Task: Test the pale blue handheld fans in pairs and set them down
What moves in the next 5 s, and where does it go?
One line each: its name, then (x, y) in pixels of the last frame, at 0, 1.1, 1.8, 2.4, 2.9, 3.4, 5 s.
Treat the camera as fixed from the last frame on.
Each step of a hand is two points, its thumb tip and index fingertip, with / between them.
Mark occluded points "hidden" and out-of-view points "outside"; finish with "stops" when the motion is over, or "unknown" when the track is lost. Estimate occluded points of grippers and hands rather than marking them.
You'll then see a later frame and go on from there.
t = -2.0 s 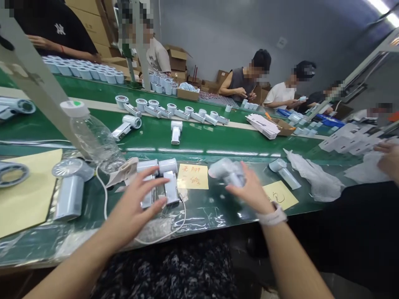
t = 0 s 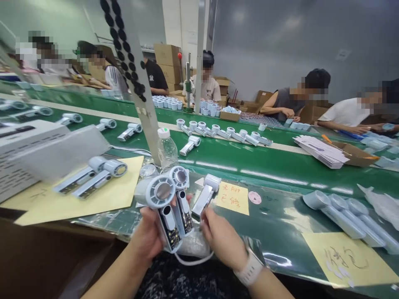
pale blue handheld fan: (165, 211) (158, 207) (190, 228) (192, 213) (194, 212) (193, 213) hidden
pale blue handheld fan: (182, 198) (182, 198) (224, 212) (228, 225) (223, 225) (225, 226) (245, 222)
white charging cable: (190, 262) (172, 271) (175, 201) stops
left hand: (142, 210)/(176, 205) (135, 205)/(175, 212) (189, 229)/(193, 201) (195, 231)/(202, 204) (198, 230)/(204, 215) (198, 224)/(201, 209) unknown
right hand: (202, 226)/(197, 225) (190, 233)/(192, 251) (209, 241)/(208, 216) (226, 247)/(217, 227) (220, 240)/(214, 220) (222, 237)/(215, 224) (233, 221)/(231, 224)

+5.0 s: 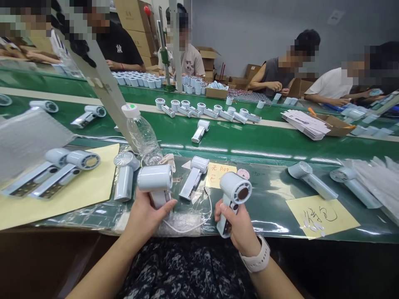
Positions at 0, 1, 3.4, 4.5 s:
pale blue handheld fan: hidden (179, 214) hidden (202, 218)
pale blue handheld fan: (232, 201) (216, 224) (271, 207) (219, 198)
right hand: (220, 203)/(218, 205) (220, 204)/(210, 216) (248, 207)/(245, 203) (221, 202)/(201, 200)

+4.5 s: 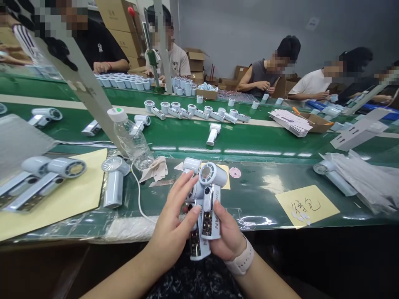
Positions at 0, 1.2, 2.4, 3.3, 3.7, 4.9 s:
pale blue handheld fan: (195, 218) (198, 237) (195, 214) (195, 218) (246, 176) hidden
pale blue handheld fan: (211, 198) (217, 209) (215, 210) (216, 214) (260, 175) hidden
pale blue handheld fan: (213, 134) (213, 134) (213, 134) (213, 134) (213, 134) (193, 133)
left hand: (199, 202)/(198, 178) (198, 224)/(218, 219) (197, 215)/(198, 222) (185, 213)/(188, 223) (165, 198)/(159, 200) (63, 249)/(77, 256)
right hand: (213, 201)/(194, 200) (222, 220)/(202, 215) (206, 239)/(197, 211) (214, 231)/(193, 218) (252, 187)/(260, 166) (193, 140)/(196, 137)

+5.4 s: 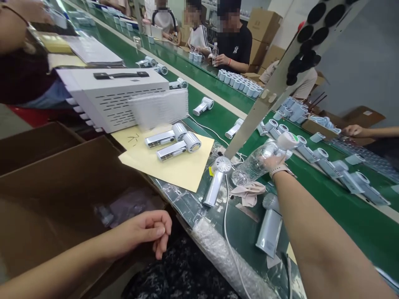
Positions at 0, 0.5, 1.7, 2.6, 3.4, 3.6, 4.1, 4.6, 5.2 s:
pale blue handheld fan: (317, 185) (326, 199) outside outside outside outside outside outside outside
pale blue handheld fan: hidden (307, 191) (378, 292) (375, 291) (378, 293) (378, 293) (378, 294) (377, 295) outside
left hand: (168, 230)/(164, 236) (170, 246)/(159, 238) (229, 268)/(205, 244) (237, 256)/(212, 244) (235, 253)/(215, 249) (236, 253)/(213, 244) (201, 224)/(198, 225) (169, 225)/(172, 227) (222, 254)/(219, 249)

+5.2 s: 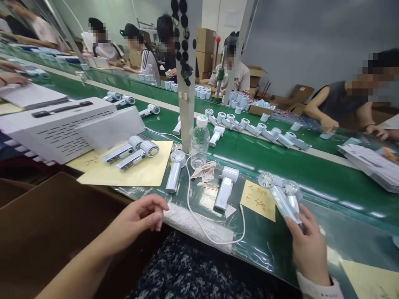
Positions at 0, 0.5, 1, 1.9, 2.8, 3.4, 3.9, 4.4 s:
pale blue handheld fan: (293, 199) (217, 195) (220, 177) (216, 187) (217, 192) (229, 208) stops
pale blue handheld fan: (277, 195) (199, 205) (201, 184) (194, 199) (196, 207) (203, 225) (208, 225) (211, 224)
white charging cable: (209, 238) (209, 238) (210, 257) (203, 262) (201, 266) (199, 168) stops
left hand: (168, 214)/(171, 214) (202, 199)/(212, 198) (184, 174)/(207, 182) (176, 188)/(202, 199) (176, 206)/(207, 206) (184, 249)/(218, 232) unknown
right hand: (287, 216)/(286, 214) (209, 250)/(210, 229) (222, 233)/(221, 229) (217, 232)/(212, 249) (218, 230)/(211, 251) (233, 219)/(236, 211) (235, 218)/(237, 213) (235, 212)/(243, 210)

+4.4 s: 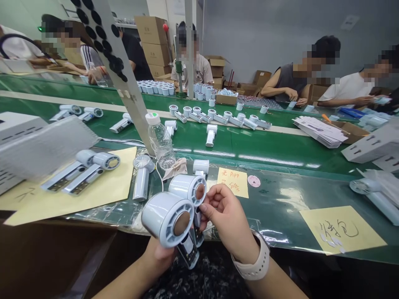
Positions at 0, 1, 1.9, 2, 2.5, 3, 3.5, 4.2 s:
pale blue handheld fan: (192, 202) (214, 207) (213, 205) (212, 206) (215, 213) (216, 213) (217, 212) (222, 217)
pale blue handheld fan: (173, 226) (173, 201) (181, 205) (180, 206) (174, 208) (180, 211) (184, 210) (184, 211)
left hand: (169, 240)/(185, 230) (179, 205)/(190, 200) (188, 218)/(194, 202) (186, 220)/(192, 204) (182, 210)/(187, 201) (187, 215)/(191, 207) (184, 206)/(188, 199) (191, 215)/(198, 205)
right hand: (198, 206)/(207, 200) (206, 231)/(203, 205) (207, 220)/(206, 209) (206, 221)/(205, 210) (211, 217)/(206, 212) (213, 218)/(206, 212) (226, 200)/(206, 209) (227, 202)/(214, 210)

